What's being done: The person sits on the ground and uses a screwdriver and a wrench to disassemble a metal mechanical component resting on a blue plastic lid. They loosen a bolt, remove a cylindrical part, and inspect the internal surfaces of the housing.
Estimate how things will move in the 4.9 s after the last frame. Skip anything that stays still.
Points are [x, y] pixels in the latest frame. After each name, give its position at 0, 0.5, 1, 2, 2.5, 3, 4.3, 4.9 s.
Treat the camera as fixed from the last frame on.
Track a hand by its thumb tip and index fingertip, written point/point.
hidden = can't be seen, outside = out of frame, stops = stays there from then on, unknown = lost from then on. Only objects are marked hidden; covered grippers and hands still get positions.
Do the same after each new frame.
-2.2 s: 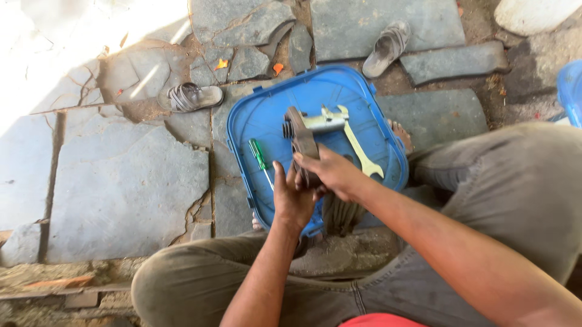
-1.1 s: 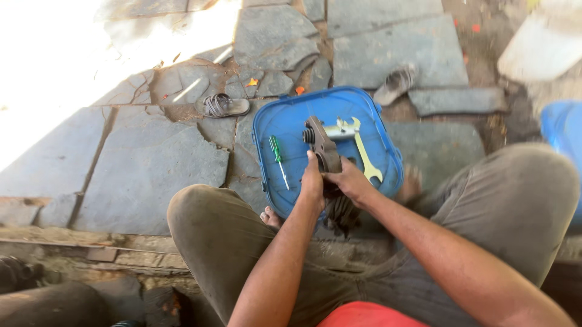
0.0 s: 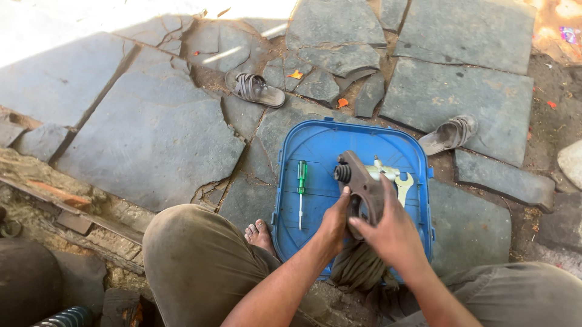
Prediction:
metal housing with ring opening and silver cylinder: [361, 188] [363, 164] [355, 184] [361, 183] [355, 189] [355, 190] [366, 185] [367, 183]
left hand: [344, 190]/[358, 200] [353, 179]/[352, 173] [366, 200]/[357, 164] [335, 167]/[354, 169] [338, 174]/[343, 173] [332, 173]/[342, 166] [346, 194]/[356, 183] [369, 199]/[354, 171]
right hand: [354, 220]/[388, 174] [388, 200]/[408, 162] [364, 215]/[348, 212] [343, 241]/[346, 223] [335, 253]/[342, 232] [339, 250]/[337, 235] [353, 210]/[379, 180] [361, 209]/[380, 179]

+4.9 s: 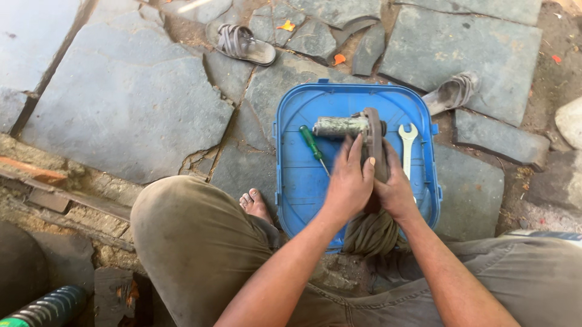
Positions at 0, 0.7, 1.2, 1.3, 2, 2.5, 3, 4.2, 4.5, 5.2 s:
metal housing with ring opening and silver cylinder: [370, 144] [371, 141] [366, 140] [369, 141] [381, 156] [415, 129] [422, 113] [396, 178] [398, 178] [380, 175]
left hand: [373, 160]/[356, 131] [410, 289]/[427, 272] [402, 205]/[417, 194] [395, 179]/[410, 169] [347, 118]/[335, 102] [396, 122]/[373, 92] [395, 129]/[387, 86] [391, 222]/[377, 186] [395, 219]/[374, 190] [352, 164]/[381, 169]
right hand: [363, 171]/[383, 138] [358, 177]/[384, 140] [352, 176]/[379, 139] [357, 174]/[385, 139] [376, 159]/[394, 125] [416, 157]/[451, 97] [416, 142]/[451, 89] [416, 203]/[418, 175] [433, 167]/[393, 187] [402, 188]/[407, 163]

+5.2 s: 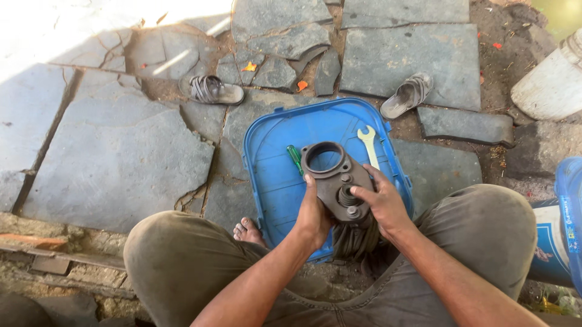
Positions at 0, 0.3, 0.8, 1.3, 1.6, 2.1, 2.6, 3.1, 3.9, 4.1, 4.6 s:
metal housing with ring opening and silver cylinder: [336, 181] [333, 172] [340, 159] [322, 174] [315, 175] [321, 178] [320, 173] [319, 174] [321, 172] stops
left hand: [307, 176]/[338, 176] [306, 173]/[333, 170] [305, 156]/[340, 158] [297, 158]/[332, 169] [291, 159]/[324, 170] [299, 164]/[326, 172] [307, 173]/[325, 178] [306, 172]/[319, 180] [307, 175]/[317, 181] [307, 172]/[316, 177] [305, 176]/[312, 180]
right hand: [354, 188]/[360, 166] [343, 207]/[361, 159] [363, 234]/[374, 169] [368, 202]/[353, 178] [365, 193]/[346, 171] [364, 197]/[349, 175] [363, 195]/[345, 171] [363, 196]/[345, 169] [357, 197]/[343, 174] [353, 200]/[342, 175] [354, 202]/[347, 175]

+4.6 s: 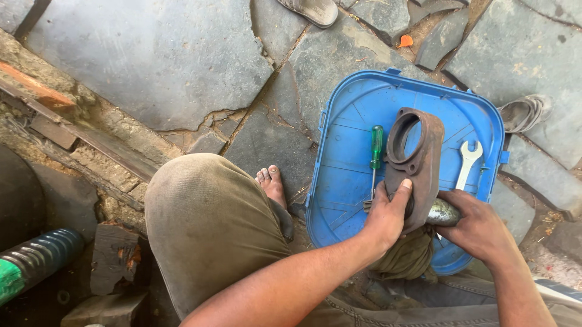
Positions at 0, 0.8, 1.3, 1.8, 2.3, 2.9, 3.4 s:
metal housing with ring opening and silver cylinder: [417, 174] [402, 174] [392, 175] [414, 174] [433, 181] [446, 182] [428, 179]
left hand: [406, 181]/[395, 179] [391, 180]/[385, 179] [359, 167]/[381, 195] [380, 172]/[413, 186] [389, 206]/[388, 212] [413, 167]/[396, 162] [417, 176]/[404, 187]
right hand: [432, 227]/[437, 193] [420, 224]/[421, 188] [433, 224]/[444, 179] [476, 213]/[471, 171] [466, 221]/[481, 194] [397, 237]/[398, 212] [433, 211]/[429, 194]

